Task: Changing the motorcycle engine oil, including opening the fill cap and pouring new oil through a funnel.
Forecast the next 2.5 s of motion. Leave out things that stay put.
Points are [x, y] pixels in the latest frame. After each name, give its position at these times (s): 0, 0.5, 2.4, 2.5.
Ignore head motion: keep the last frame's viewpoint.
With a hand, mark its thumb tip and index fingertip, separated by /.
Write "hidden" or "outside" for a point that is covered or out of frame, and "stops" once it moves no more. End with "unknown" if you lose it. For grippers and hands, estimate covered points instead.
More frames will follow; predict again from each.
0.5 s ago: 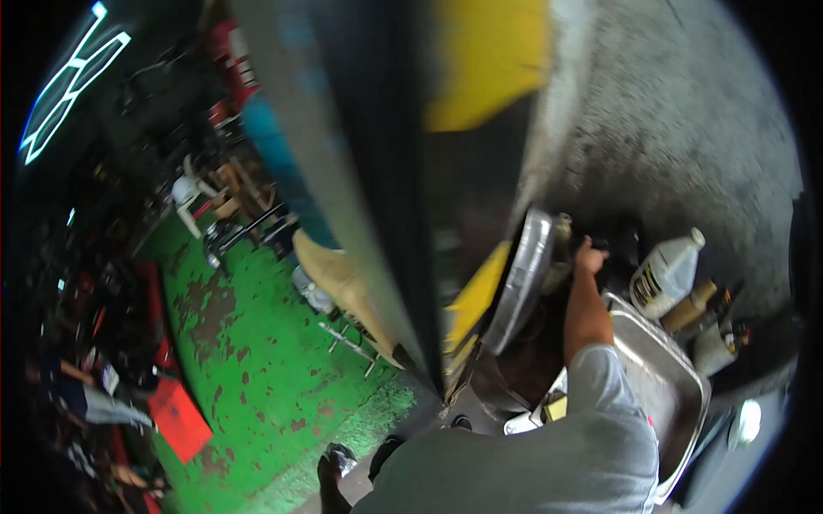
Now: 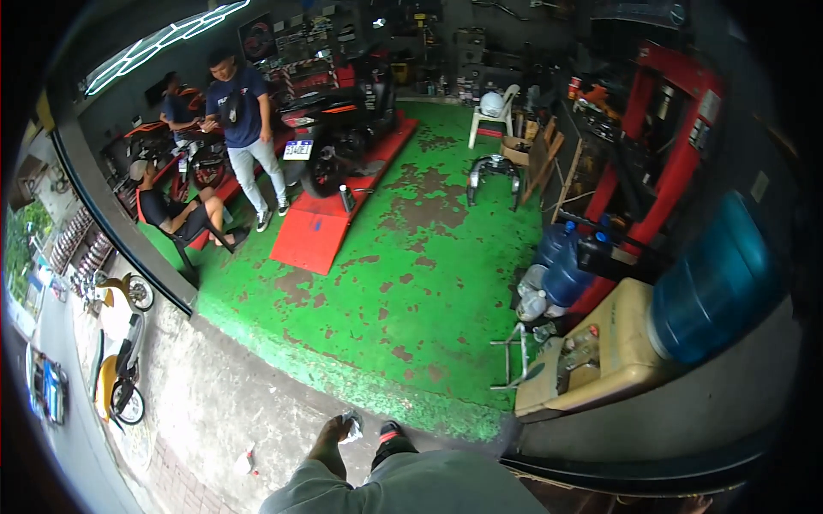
white cloth rag: [351, 427] [362, 292] [407, 84] [406, 83]
left hand: [356, 420]/[348, 420] [361, 294]/[363, 301] [407, 77]/[407, 80] [404, 77]/[405, 79]

